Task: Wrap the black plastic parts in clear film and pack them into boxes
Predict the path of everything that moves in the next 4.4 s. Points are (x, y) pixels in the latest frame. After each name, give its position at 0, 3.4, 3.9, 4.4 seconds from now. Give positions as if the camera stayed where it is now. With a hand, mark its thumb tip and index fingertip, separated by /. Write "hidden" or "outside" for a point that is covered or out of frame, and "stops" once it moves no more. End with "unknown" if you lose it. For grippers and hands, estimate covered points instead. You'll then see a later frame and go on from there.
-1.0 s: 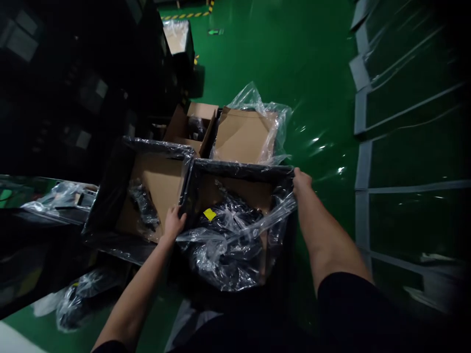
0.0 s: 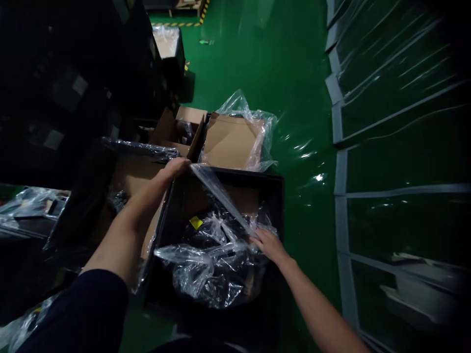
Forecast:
clear plastic liner film: (221, 240) hidden (105, 259) (105, 259)
clear plastic liner film: (114, 206) (127, 214) (134, 219) (95, 216)
left hand: (189, 167)/(190, 167) (93, 258)/(103, 260) (60, 248)/(68, 251) (32, 238)/(36, 237)

